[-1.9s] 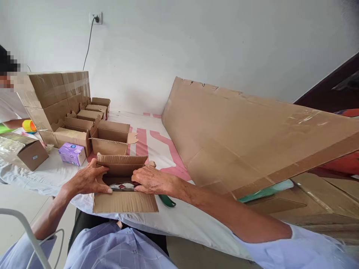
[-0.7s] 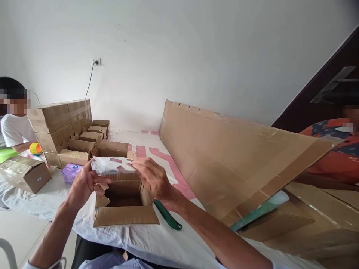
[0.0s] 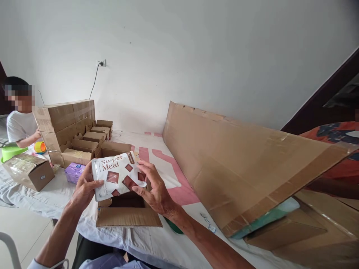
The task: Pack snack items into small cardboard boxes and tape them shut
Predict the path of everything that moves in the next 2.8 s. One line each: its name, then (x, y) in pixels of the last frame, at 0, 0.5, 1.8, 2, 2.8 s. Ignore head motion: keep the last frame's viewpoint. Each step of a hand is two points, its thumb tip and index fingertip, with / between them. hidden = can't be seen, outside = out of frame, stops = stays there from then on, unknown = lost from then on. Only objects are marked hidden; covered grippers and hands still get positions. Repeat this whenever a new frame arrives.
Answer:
white Super Meal pouch: (117, 176) (120, 166) (119, 151) (119, 151) (133, 144)
left hand: (106, 180)/(101, 158) (109, 170)/(105, 156) (111, 153)/(109, 147) (111, 154)/(110, 150) (111, 163)/(108, 154)
right hand: (133, 185)/(133, 166) (133, 161)/(129, 160) (129, 150)/(128, 148) (129, 150)/(128, 147) (141, 148)/(140, 147)

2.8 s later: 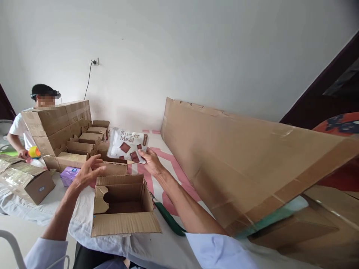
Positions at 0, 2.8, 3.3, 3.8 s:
white Super Meal pouch: (128, 145) (158, 176) (158, 176) (156, 173)
right hand: (137, 150)/(136, 148) (162, 179)/(162, 180) (160, 180)/(159, 178) (160, 176)/(158, 175)

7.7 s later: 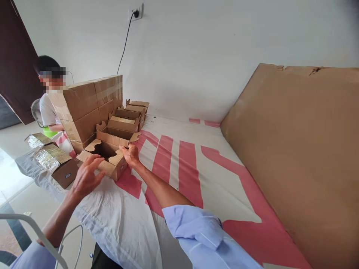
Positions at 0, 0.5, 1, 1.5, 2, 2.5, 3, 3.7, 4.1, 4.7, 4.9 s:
small cardboard box with notched flaps: (108, 157) (99, 163) stops
small taped cardboard box: (58, 164) (58, 167) (97, 197) (125, 217) (140, 222) (142, 231) (140, 233) (140, 232) (144, 233) (149, 226) (149, 227)
green utility knife: (216, 241) (216, 241) (216, 241) (216, 241) (219, 243) (213, 247) outside outside hidden outside hidden
left hand: (103, 169)/(105, 160) (67, 170)/(61, 161) (105, 214)/(102, 194) (99, 199)/(99, 192) (112, 204)/(110, 199) (116, 218)/(120, 201) (112, 223)/(120, 203) (111, 220)/(121, 199) (111, 217)/(123, 199) (118, 233)/(124, 182) (120, 237)/(123, 180)
right hand: (120, 146)/(124, 151) (135, 163)/(137, 160) (132, 192)/(133, 183) (162, 216)/(156, 198) (211, 249)/(219, 244) (207, 236)/(194, 233) (151, 240)/(136, 227) (142, 216)/(146, 221) (213, 223)/(215, 231) (243, 267)/(232, 248) (226, 245)/(217, 228)

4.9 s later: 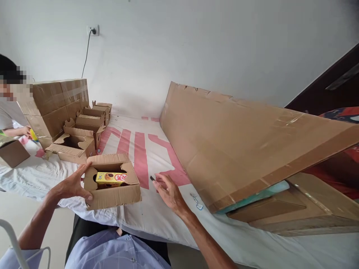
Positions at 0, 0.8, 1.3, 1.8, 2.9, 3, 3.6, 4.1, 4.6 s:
yellow snack box: (112, 178) (112, 178) (112, 178) (111, 178) (108, 161) (107, 159) (104, 145) (106, 150) (110, 141)
left hand: (93, 196)/(94, 161) (95, 179)/(92, 167) (76, 176)/(81, 161) (93, 189)/(90, 166) (91, 168)/(90, 156) (91, 167)/(91, 155) (93, 147)/(94, 137) (92, 149)/(94, 142) (99, 151)/(101, 143)
right hand: (154, 181)/(152, 176) (127, 170)/(124, 164) (138, 173)/(133, 167) (119, 181)/(120, 178) (122, 155)/(120, 151) (121, 152)/(119, 150) (115, 153)/(111, 149) (123, 151)/(121, 148) (122, 151)/(120, 150)

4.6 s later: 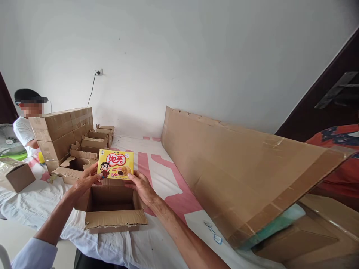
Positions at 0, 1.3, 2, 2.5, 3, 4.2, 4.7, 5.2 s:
small taped cardboard box: (114, 205) (114, 205) (125, 222) (122, 214) (122, 214) (122, 214) (122, 211) (122, 205)
yellow snack box: (116, 164) (119, 164) (134, 162) (116, 167) (73, 178) (81, 168) (80, 171) (80, 172)
left hand: (105, 174)/(107, 165) (109, 171)/(110, 166) (118, 223)/(125, 197) (106, 173)/(108, 157) (62, 181)/(62, 172) (83, 169)/(72, 163) (83, 175)/(78, 172) unknown
right hand: (127, 173)/(126, 173) (128, 171)/(127, 171) (144, 174)/(144, 169) (126, 178)/(125, 171) (140, 175)/(140, 173) (147, 190)/(147, 190) (160, 192)/(151, 192) (149, 195)/(146, 198)

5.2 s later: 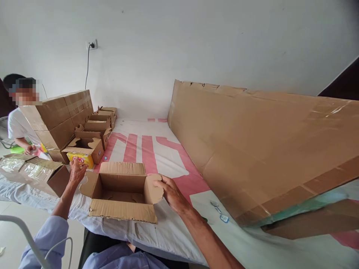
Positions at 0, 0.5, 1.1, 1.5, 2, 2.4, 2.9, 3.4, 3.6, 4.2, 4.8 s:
small taped cardboard box: (122, 191) (115, 159) (110, 160) (112, 154) stops
small taped cardboard box: (46, 176) (46, 176) (46, 176) (46, 176) (46, 176) (46, 176) (46, 176) (47, 178) (47, 178) (77, 191) (100, 189)
small blue clip: hidden (136, 193) (136, 193) (136, 193) (136, 193) (140, 190) (138, 190) (162, 193) (173, 194) (210, 197) (210, 197)
right hand: (150, 180)/(148, 182) (136, 153)/(135, 151) (134, 156)/(131, 152) (131, 141)/(132, 147) (139, 164)/(138, 168) (137, 193)/(139, 193) (142, 190)/(142, 193) (204, 186)/(213, 197) (206, 185)/(213, 196) (163, 183)/(160, 182) (129, 196)/(121, 178)

